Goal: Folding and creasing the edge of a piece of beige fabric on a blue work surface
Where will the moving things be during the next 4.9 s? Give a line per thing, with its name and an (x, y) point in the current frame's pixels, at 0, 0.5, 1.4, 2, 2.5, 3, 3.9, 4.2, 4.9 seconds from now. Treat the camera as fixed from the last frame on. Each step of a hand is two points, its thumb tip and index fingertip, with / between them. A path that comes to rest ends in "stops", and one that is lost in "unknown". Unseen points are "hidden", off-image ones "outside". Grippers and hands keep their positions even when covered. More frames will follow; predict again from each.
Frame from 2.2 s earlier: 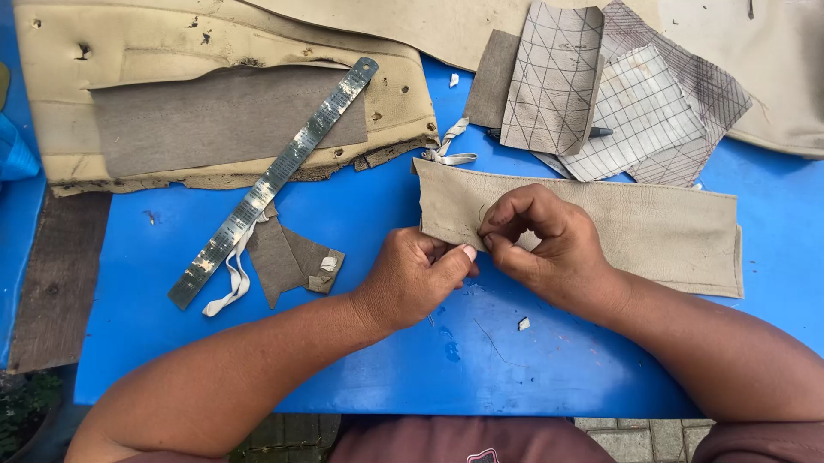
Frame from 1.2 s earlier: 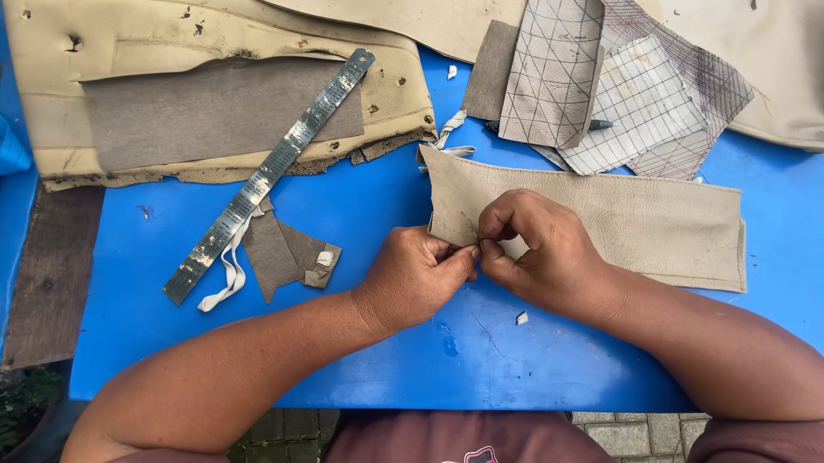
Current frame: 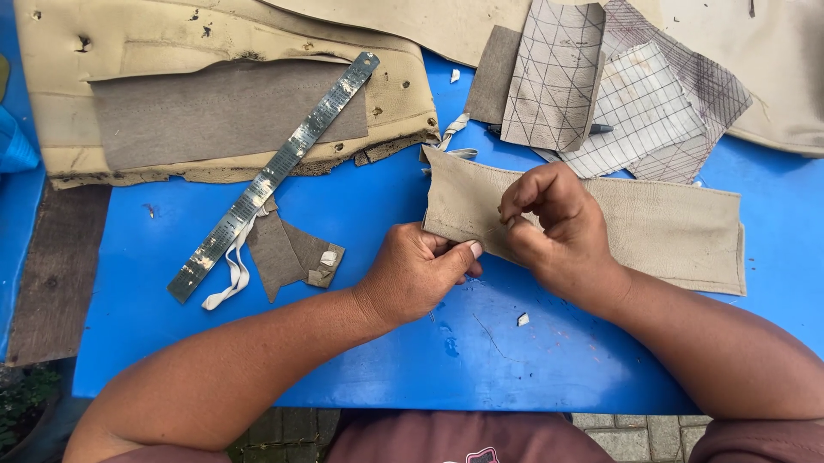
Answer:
left hand: (473, 247)/(477, 266) (462, 238)/(468, 256) (472, 245)/(475, 270) (469, 245)/(475, 265) (466, 243)/(474, 262) (472, 246)/(476, 264) (469, 245)/(476, 261) (467, 243)/(475, 259) (467, 237)/(465, 247)
right hand: (513, 219)/(521, 205) (487, 226)/(491, 223) (489, 225)/(482, 214) (515, 213)/(526, 192) (493, 232)/(492, 222) (498, 228)/(507, 213) (493, 226)/(490, 226) (522, 202)/(531, 179) (481, 230)/(488, 220)

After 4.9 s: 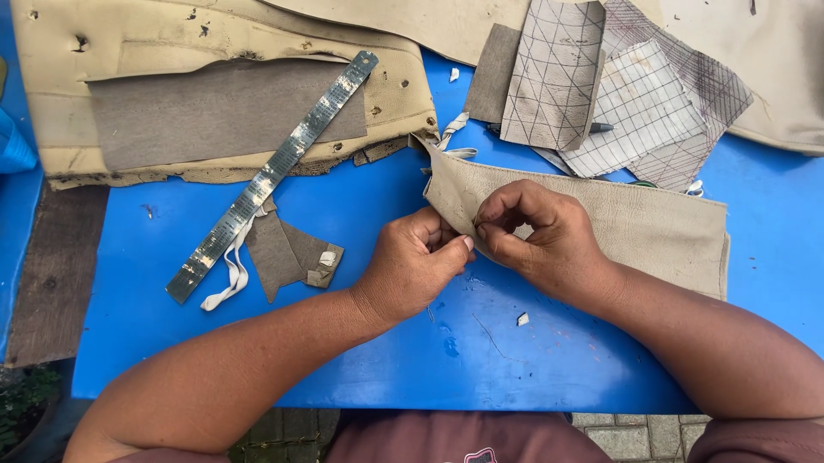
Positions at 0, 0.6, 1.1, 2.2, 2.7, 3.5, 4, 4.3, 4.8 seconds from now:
beige stitched fabric strip: (575, 234) (579, 235) (578, 236) (571, 238) (572, 238) (572, 236) (564, 228) (555, 229) (565, 239)
left hand: (467, 234)/(465, 245) (469, 246)/(470, 258) (472, 246)/(473, 256) (464, 233)/(473, 250) (464, 236)/(474, 252) (463, 236)/(471, 253) (460, 228)/(470, 239) (444, 224)/(451, 236) (451, 215)/(449, 201)
right hand: (481, 228)/(488, 218) (482, 228)/(491, 231) (484, 234)/(496, 233) (502, 228)/(513, 210) (511, 215)/(520, 195) (490, 230)/(490, 213) (538, 176)/(560, 144) (469, 251)/(474, 224) (477, 225)/(456, 195)

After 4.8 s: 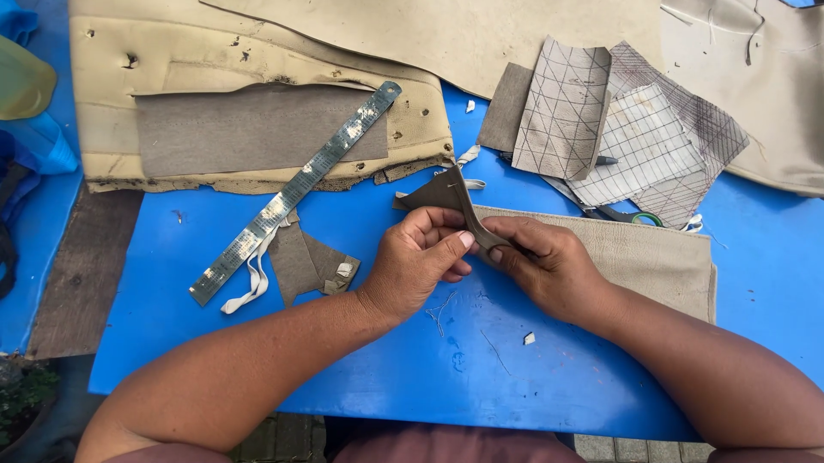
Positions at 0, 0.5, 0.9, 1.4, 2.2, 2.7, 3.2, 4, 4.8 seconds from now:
beige stitched fabric strip: (573, 264) (572, 266) (579, 259) (589, 263) (574, 268) (542, 240) (555, 244) (558, 237) (564, 234)
left hand: (466, 236)/(463, 223) (465, 238)/(458, 237) (453, 212)/(454, 215) (475, 228)/(475, 236) (436, 208)/(445, 209) (466, 229)/(473, 243) (467, 233)/(461, 256) (472, 236)/(477, 254) (467, 229)/(476, 252)
right hand: (490, 247)/(471, 217) (490, 248)/(470, 231) (496, 242)/(476, 223) (491, 235)/(495, 230) (493, 304)/(521, 265) (503, 235)/(491, 233) (481, 232)/(489, 233) (503, 230)/(495, 224) (485, 234)/(481, 230)

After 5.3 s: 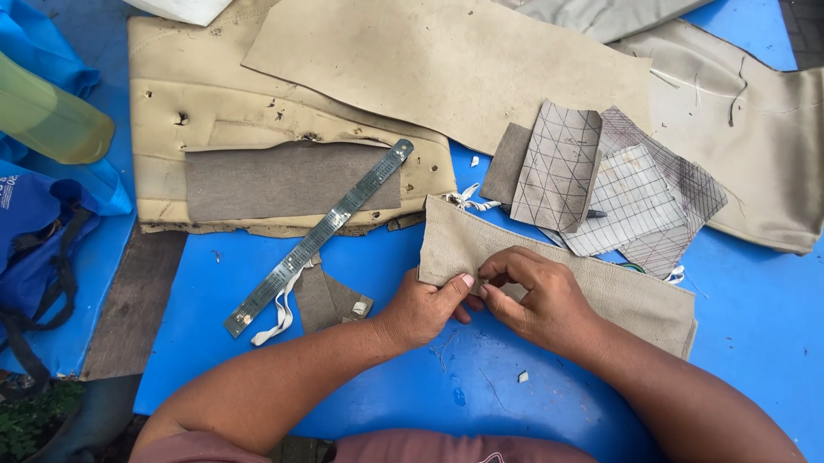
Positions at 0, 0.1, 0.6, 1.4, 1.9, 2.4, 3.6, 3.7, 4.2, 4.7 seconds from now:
left hand: (467, 274)/(477, 293) (468, 275)/(477, 294) (466, 274)/(475, 295) (466, 266)/(471, 288) (465, 268)/(471, 291) (460, 269)/(473, 280) (452, 267)/(467, 287) (453, 267)/(469, 287) (452, 268)/(469, 280) (469, 282)/(472, 290)
right hand: (485, 280)/(484, 275) (486, 278)/(487, 284) (485, 277)/(489, 274) (487, 273)/(486, 276) (477, 279)/(478, 277) (524, 229)/(513, 235) (489, 299)/(488, 292) stops

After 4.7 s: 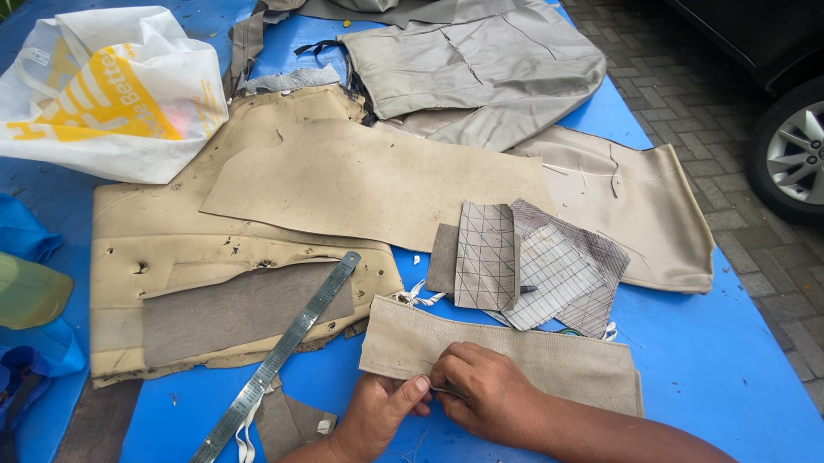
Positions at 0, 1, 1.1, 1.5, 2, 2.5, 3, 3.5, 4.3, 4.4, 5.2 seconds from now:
beige stitched fabric strip: (498, 367) (424, 327) (434, 317) (466, 364) (460, 369) (470, 370) (464, 365) stops
left hand: (425, 377)/(431, 384) (371, 370)/(390, 384) (376, 357)/(393, 371) (405, 370)/(417, 386) (396, 369)/(404, 387) (412, 354)/(416, 375) (411, 366)/(403, 384) (406, 367)/(400, 386) (405, 367)/(398, 388) (407, 367)/(401, 388) (409, 362)/(416, 378)
right hand: (443, 390)/(439, 384) (519, 333)/(492, 317) (546, 341)/(512, 323) (449, 381)/(464, 383) (478, 377)/(472, 363) (419, 356)/(416, 345) (420, 361)/(424, 362) (424, 358)/(428, 363) (416, 357)/(423, 363) (419, 359)/(426, 365) (431, 351)/(432, 353)

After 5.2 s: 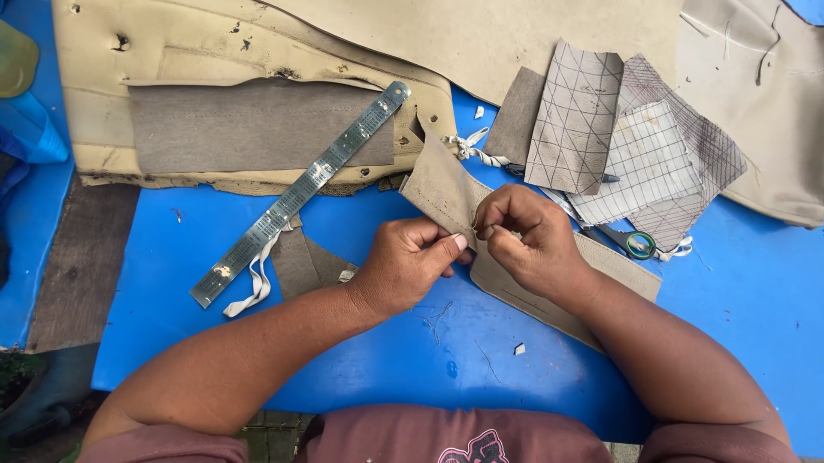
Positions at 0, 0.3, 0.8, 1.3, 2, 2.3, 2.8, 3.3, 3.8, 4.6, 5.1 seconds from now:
left hand: (459, 237)/(463, 255) (458, 240)/(459, 257) (458, 237)/(458, 259) (459, 224)/(457, 251) (453, 215)/(461, 248) stops
right hand: (486, 229)/(489, 232) (478, 217)/(471, 219) (485, 235)/(482, 234) (478, 228)/(482, 240) (488, 231)/(486, 237) (469, 230)/(473, 232) (484, 228)/(476, 227) (503, 209)/(504, 215) (473, 226)/(474, 237) (516, 204)/(514, 210) (477, 233)/(471, 233)

